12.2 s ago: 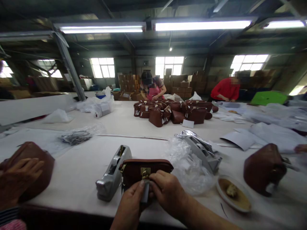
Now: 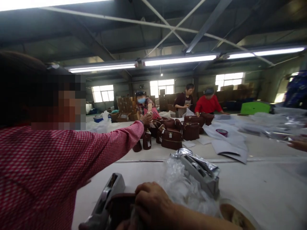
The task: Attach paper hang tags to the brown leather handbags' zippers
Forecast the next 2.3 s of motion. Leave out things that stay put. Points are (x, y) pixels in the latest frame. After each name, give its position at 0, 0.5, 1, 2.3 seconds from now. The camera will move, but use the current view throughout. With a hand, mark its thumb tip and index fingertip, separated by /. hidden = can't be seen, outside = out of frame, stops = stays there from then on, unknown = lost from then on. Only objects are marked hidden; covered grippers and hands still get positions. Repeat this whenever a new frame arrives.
brown leather handbag with gold clasp: (129, 210) (131, 212) (134, 215) (129, 214)

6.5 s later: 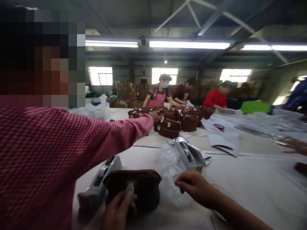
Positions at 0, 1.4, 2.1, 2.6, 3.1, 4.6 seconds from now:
brown leather handbag with gold clasp: (133, 189) (122, 196) (123, 196) (125, 196) (130, 195) (133, 194)
small white paper tag: (130, 191) (127, 206) (127, 204) (127, 200) (130, 198) (131, 203)
left hand: (132, 189)/(132, 194) (127, 200)/(132, 197) (129, 200)/(131, 192) (131, 196)/(132, 193) (131, 197)/(132, 194) (132, 204)/(133, 200)
right hand: (177, 184)/(179, 192) (131, 190)/(134, 198) (134, 192)/(134, 200) (134, 195)/(131, 198) (138, 198)/(136, 197) (133, 202)/(130, 212)

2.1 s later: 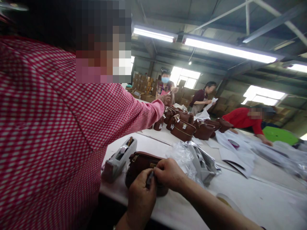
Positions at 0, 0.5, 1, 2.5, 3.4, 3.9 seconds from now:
brown leather handbag with gold clasp: (148, 171) (150, 171) (155, 172) (158, 172) (154, 171) (156, 173)
left hand: (154, 176)/(154, 170) (156, 173)/(155, 171) (158, 173)/(155, 172) (158, 179)/(156, 177) (142, 176)/(142, 172) (144, 168)/(139, 164)
right hand: (158, 171)/(156, 177) (159, 173)/(155, 175) (162, 177)/(159, 175) (162, 177)/(155, 185) (158, 173)/(156, 188) (174, 185)/(169, 187)

